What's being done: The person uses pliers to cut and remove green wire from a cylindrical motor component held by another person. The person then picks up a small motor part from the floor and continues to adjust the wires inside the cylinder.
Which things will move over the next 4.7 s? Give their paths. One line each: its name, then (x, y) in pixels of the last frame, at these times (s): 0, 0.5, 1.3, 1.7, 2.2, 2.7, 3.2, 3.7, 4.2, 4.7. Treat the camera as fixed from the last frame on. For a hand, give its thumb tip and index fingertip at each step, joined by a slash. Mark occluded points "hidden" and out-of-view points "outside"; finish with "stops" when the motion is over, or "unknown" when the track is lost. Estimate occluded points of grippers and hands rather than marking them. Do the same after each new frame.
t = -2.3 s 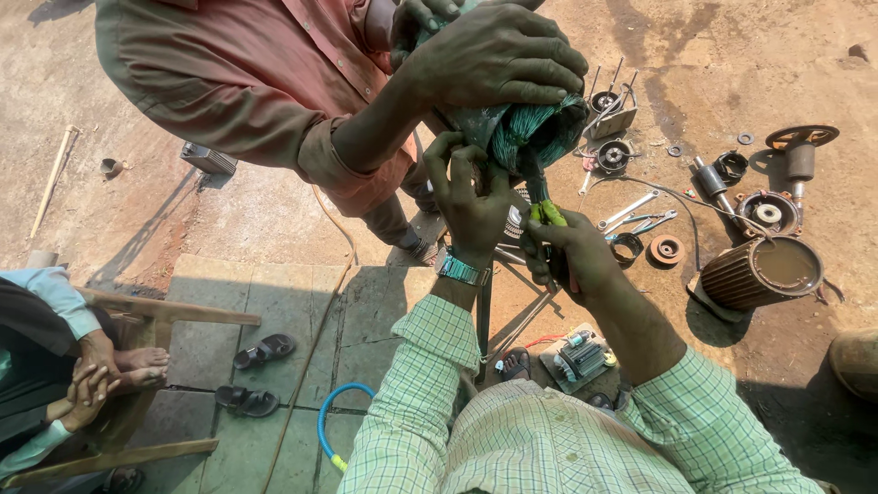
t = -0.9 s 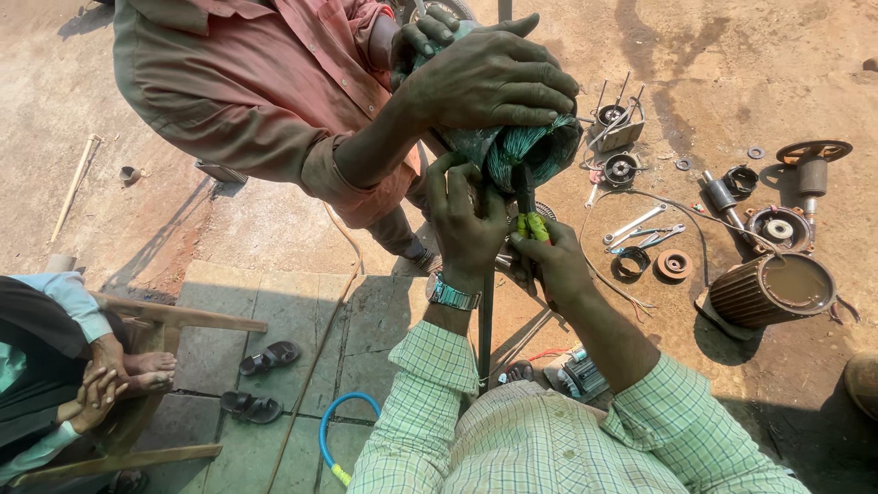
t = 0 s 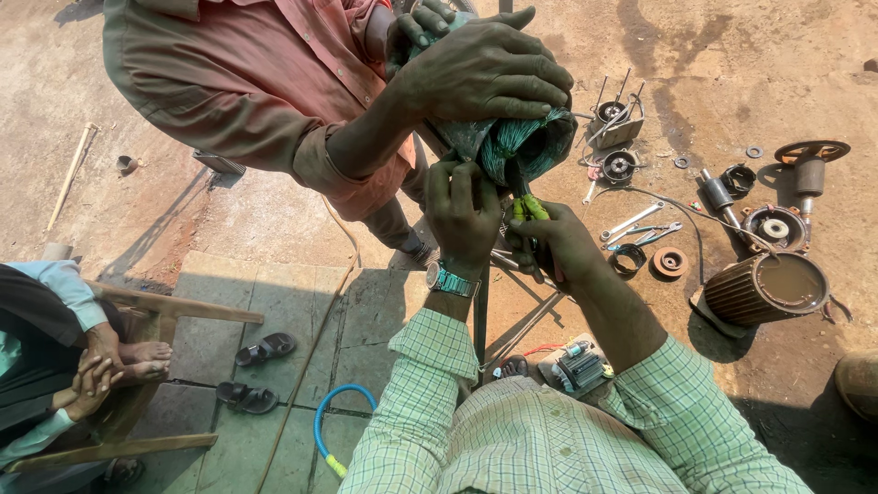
pliers with red and yellow handles: (528, 206) (550, 212) (564, 241) (550, 233) (530, 197) (535, 202) (534, 211) (544, 232) (512, 238) (525, 239)
left hand: (482, 175)/(474, 169) (481, 179)/(472, 171) (510, 177)/(502, 172) (516, 179)/(512, 171) (468, 197)/(465, 177) (482, 210)/(450, 172) (504, 210)/(456, 165) (507, 218)/(461, 173) (504, 239)/(460, 181) (494, 228)/(457, 185)
right hand: (519, 225)/(516, 226) (529, 234)/(523, 221) (562, 257)/(550, 237) (557, 254)/(546, 236) (541, 209)/(518, 200) (514, 221)/(526, 226) (519, 214)/(530, 217) (546, 240)/(517, 245) (530, 252)/(483, 230) (543, 242)/(506, 243)

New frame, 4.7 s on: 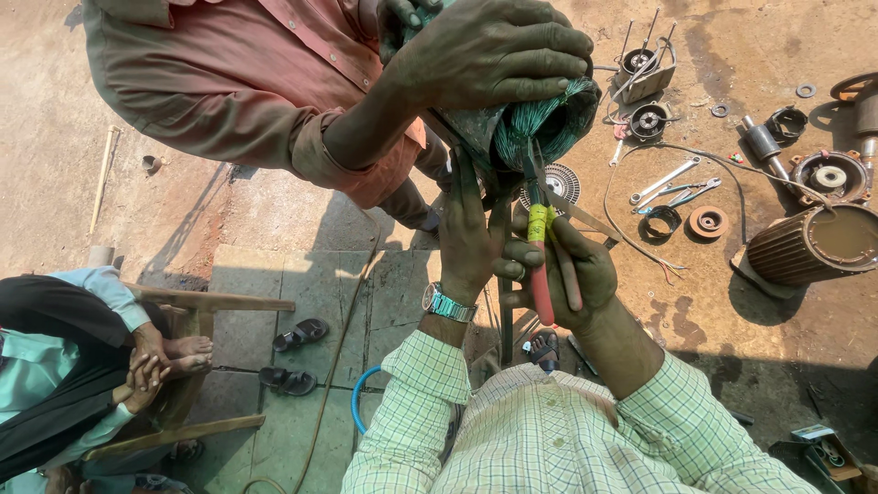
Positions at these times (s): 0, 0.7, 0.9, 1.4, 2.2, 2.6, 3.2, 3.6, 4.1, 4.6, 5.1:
pliers with red and yellow handles: (539, 217) (564, 194) (560, 216) (588, 191) (604, 163) (580, 230) (551, 207) (561, 210) (558, 215) (564, 199) (557, 248)
right hand: (559, 219)/(518, 223) (542, 208)/(554, 207) (549, 234)/(538, 226) (586, 208)/(582, 220) (609, 158)/(621, 156) (574, 241)/(568, 232) (575, 201)/(515, 217) (586, 205)/(529, 222) (578, 211)/(524, 221) (549, 205)/(569, 207) (533, 265)/(555, 267)

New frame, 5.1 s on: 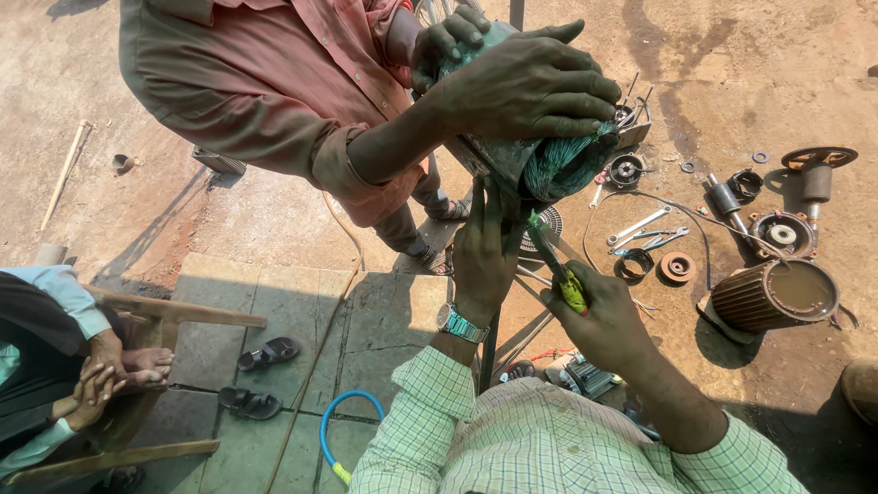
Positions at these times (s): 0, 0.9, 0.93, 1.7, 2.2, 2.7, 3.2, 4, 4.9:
pliers with red and yellow handles: (564, 279) (615, 253) (612, 251) (576, 210) (618, 253) (613, 214) (621, 213) (684, 223) (713, 324)
left hand: (520, 225)/(489, 181) (474, 244)/(443, 198) (483, 244)/(454, 201) (496, 234)/(498, 226) (488, 228)/(489, 222) (491, 229)/(492, 222) (497, 229)/(497, 223) (490, 230)/(491, 221) (485, 240)/(488, 234)
right hand: (541, 293)/(560, 296) (602, 256)/(586, 240) (599, 251)/(579, 236) (583, 189)/(560, 204) (606, 245)/(585, 241) (610, 230)/(617, 204) (615, 242)/(615, 224) (637, 248)/(629, 254) (635, 259)/(634, 260)

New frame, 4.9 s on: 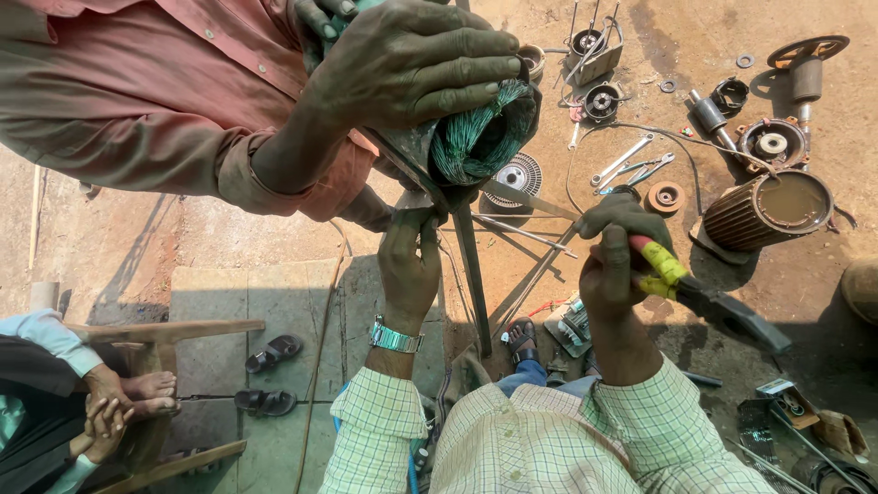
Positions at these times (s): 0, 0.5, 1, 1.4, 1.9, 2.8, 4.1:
pliers with red and yellow handles: (672, 281) (528, 202) (522, 223) (449, 229) (351, 174) hidden hidden
small electric motor on a base plate: (571, 327) (571, 327) (571, 327) (571, 327) (571, 327) (571, 327) (604, 302)
left hand: (431, 222)/(434, 215) (430, 220)/(427, 216) (431, 216)/(424, 195) (433, 218)/(431, 211) (428, 221)/(429, 209) (647, 351)/(652, 310) (614, 323)/(608, 300)
right hand: (587, 219)/(587, 220) (501, 231)/(508, 232) (500, 254)/(499, 253) (457, 265)/(450, 249) (423, 253)/(417, 219) (714, 248)/(709, 247) unknown

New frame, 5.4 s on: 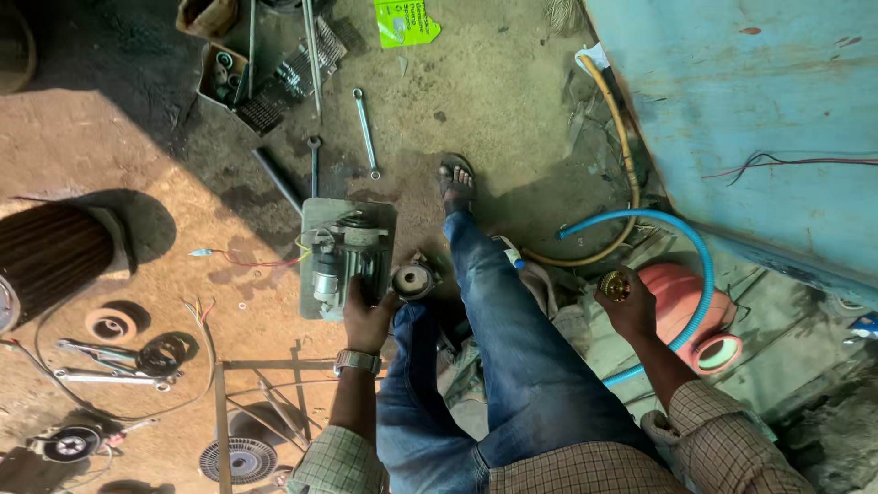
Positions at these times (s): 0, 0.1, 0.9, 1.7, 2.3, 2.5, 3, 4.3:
small electric motor on a base plate: (348, 261) (368, 237) (569, 131) (550, 132) (550, 132) (550, 132) (550, 132) hidden
small brass impeller: (616, 287) (617, 276) (639, 256) (568, 125) (566, 127) (566, 127) (566, 127) hidden
left hand: (402, 272)/(372, 246) (427, 244)/(395, 218) (630, 143)/(626, 99) (395, 296)/(376, 235) (398, 348)/(369, 291) (387, 427)/(331, 379) outside outside
right hand: (577, 274)/(606, 242) (581, 261)/(610, 230) (639, 206)/(667, 200) (553, 110)/(590, 71) (532, 149)/(575, 108) (500, 199)/(531, 163) (388, 338)/(397, 288) outside

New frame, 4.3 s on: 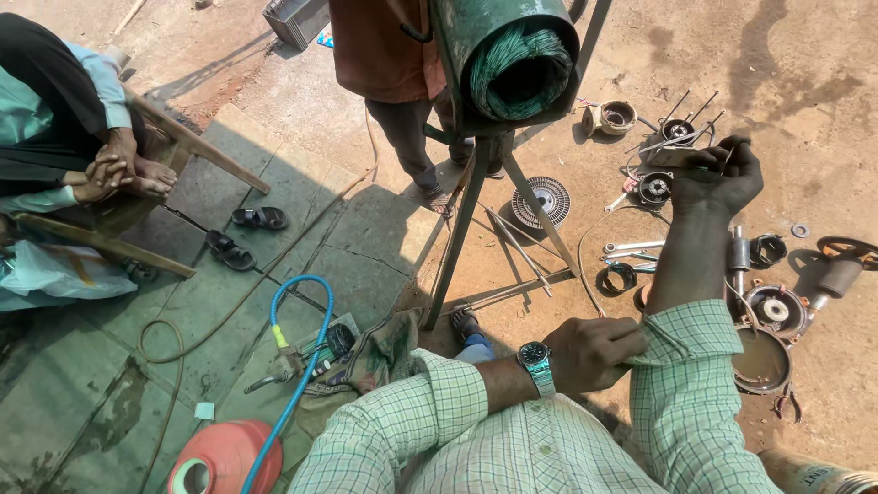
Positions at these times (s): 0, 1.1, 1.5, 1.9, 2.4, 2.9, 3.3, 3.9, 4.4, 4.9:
left hand: (626, 352)/(635, 339) (528, 103)/(531, 68) (534, 112)/(528, 78) (541, 91)/(538, 78) (552, 77)/(544, 68) (541, 96)/(532, 74) (544, 92)/(537, 64) (547, 89)/(545, 63) (532, 94)/(521, 57) (467, 139)/(467, 155)
right hand: (757, 126)/(757, 115) (541, 101)/(544, 77) (560, 91)/(575, 83) (564, 93)/(577, 68) (573, 86)/(580, 64) (556, 91)/(561, 63) (560, 91)/(554, 73) (583, 100)/(577, 75) (584, 94)/(587, 68) (591, 99)/(594, 73)

